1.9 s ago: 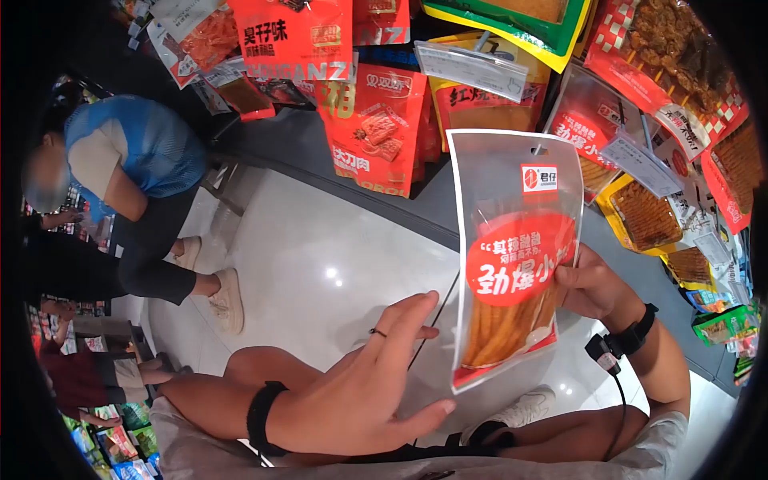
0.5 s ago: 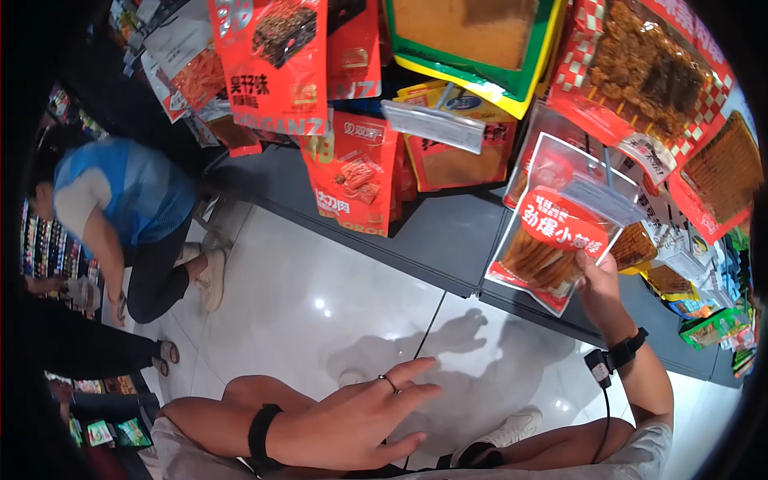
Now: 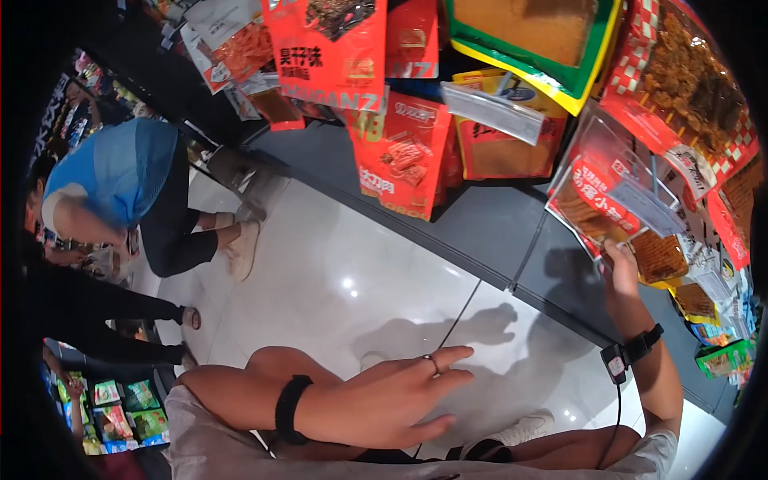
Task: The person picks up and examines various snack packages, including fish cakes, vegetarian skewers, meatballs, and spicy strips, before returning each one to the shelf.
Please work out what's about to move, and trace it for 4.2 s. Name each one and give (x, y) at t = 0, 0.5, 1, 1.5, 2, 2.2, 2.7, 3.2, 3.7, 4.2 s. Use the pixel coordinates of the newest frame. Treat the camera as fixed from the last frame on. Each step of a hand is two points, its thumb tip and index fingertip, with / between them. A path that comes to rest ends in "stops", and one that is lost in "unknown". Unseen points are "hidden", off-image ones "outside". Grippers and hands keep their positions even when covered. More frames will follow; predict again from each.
yellow and red vegetarian beef packet: (509, 127) (509, 127) (509, 127) (509, 127) (509, 127) (509, 127) (509, 127) (505, 138) (518, 157) (510, 176)
left hand: (444, 421)/(464, 377) (452, 455)/(477, 419) (447, 445)/(461, 411) (461, 429)/(479, 394) (462, 428)/(478, 396) (461, 429)/(475, 396) (450, 433)/(469, 400) (439, 444)/(451, 415) (438, 459)/(466, 431) (450, 458)/(478, 427)
right hand: (608, 243)/(605, 242) (561, 246)/(542, 269) (545, 208)/(531, 217) (535, 173)/(542, 174) (543, 172)/(535, 167) (543, 177)/(535, 172) (536, 179)/(546, 170) (528, 183)/(544, 166) (531, 201)/(529, 187) (535, 222)/(527, 208)

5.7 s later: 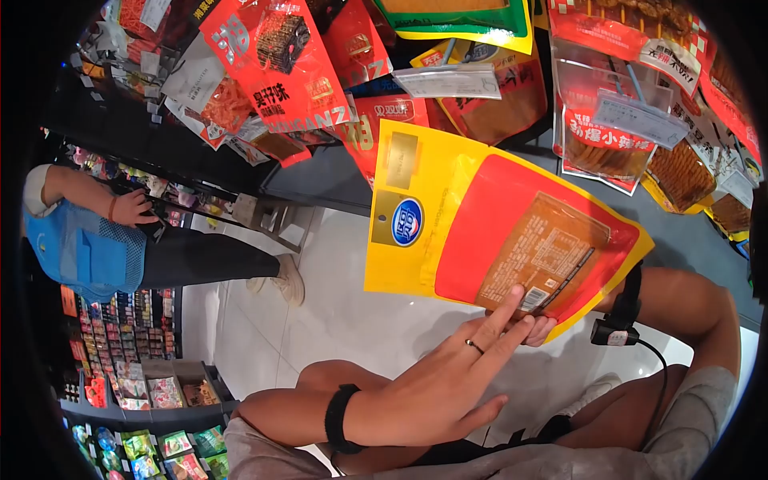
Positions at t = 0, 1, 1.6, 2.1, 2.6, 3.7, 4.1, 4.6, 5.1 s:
yellow and red vegetarian beef packet: (494, 233) (513, 211) (496, 257) (500, 144) (486, 132) (491, 126) (491, 107) stops
left hand: (501, 396)/(533, 315) (458, 433)/(484, 395) (472, 417)/(498, 374) (474, 419)/(499, 376) (478, 411)/(498, 368) (469, 423)/(491, 379) (463, 430)/(488, 388) (464, 440)/(487, 401) (463, 441)/(487, 401)
right hand: (510, 250)/(509, 299) (550, 207)/(510, 255) (537, 258)/(518, 248) (544, 169)/(533, 149) (529, 147)/(522, 129) (535, 147)/(532, 137) (564, 193)/(566, 183) (571, 213)/(568, 201) (571, 216)/(567, 205)

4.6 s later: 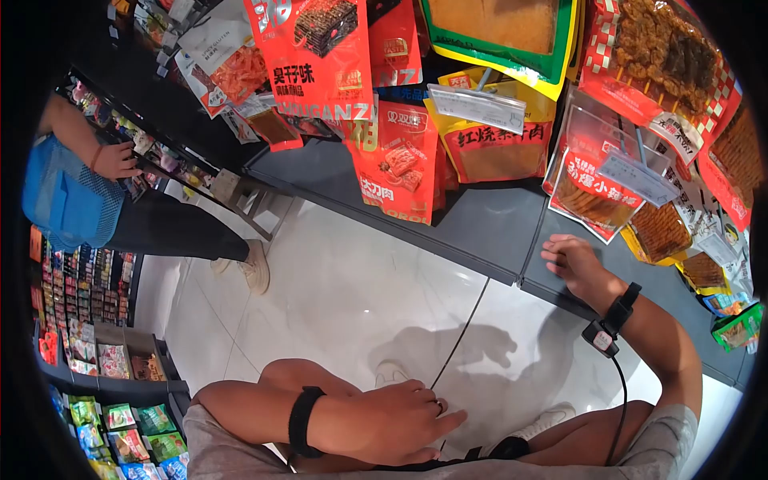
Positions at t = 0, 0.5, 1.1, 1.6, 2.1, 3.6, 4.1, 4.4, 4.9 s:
white and yellow garlic tofu strips packet: (664, 221) (664, 221) (664, 221) (646, 244) (668, 263) (583, 304) (514, 321) (514, 318) (525, 316)
left hand: (434, 449)/(459, 412) (434, 449)/(458, 412) (433, 415)/(448, 375) (460, 417)/(483, 377) (469, 431)/(498, 398) (497, 429)/(504, 366) (480, 362)/(476, 364) (467, 343)/(466, 359) (486, 363)/(488, 329)
right hand: (552, 248)/(550, 237) (551, 251)/(548, 240) (612, 267)/(611, 261) (674, 255)/(674, 249) (686, 289)/(684, 274) (574, 312)/(565, 323) (547, 329)/(526, 317) (552, 344)/(529, 322) (554, 346)/(530, 316)

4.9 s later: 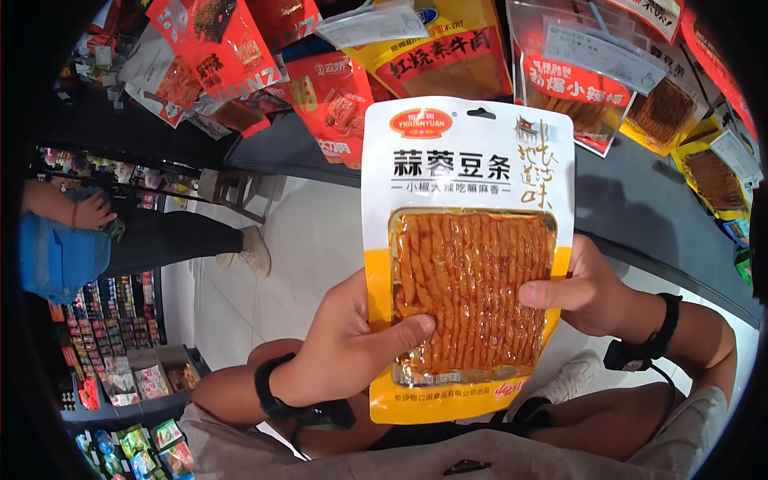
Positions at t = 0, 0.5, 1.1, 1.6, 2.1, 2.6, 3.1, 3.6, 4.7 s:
white and yellow garlic tofu strips packet: (468, 257) (465, 271) (459, 284) (464, 287) (445, 243) (454, 228) (456, 240) (451, 229) (671, 182)
left hand: (431, 320)/(434, 276) (433, 314)/(442, 282) (423, 298)/(427, 267) (433, 316)/(440, 275) (432, 308)/(433, 262) (436, 312)/(438, 276) (438, 323)/(442, 290) (442, 328)/(439, 290) (425, 412)/(450, 395)
right hand: (524, 292)/(494, 255) (516, 300)/(482, 243) (516, 291)/(481, 233) (514, 293)/(486, 235) (513, 298)/(483, 264) (511, 299)/(483, 254) (510, 315)/(483, 262) (511, 323)/(484, 257) (718, 197)/(706, 180)

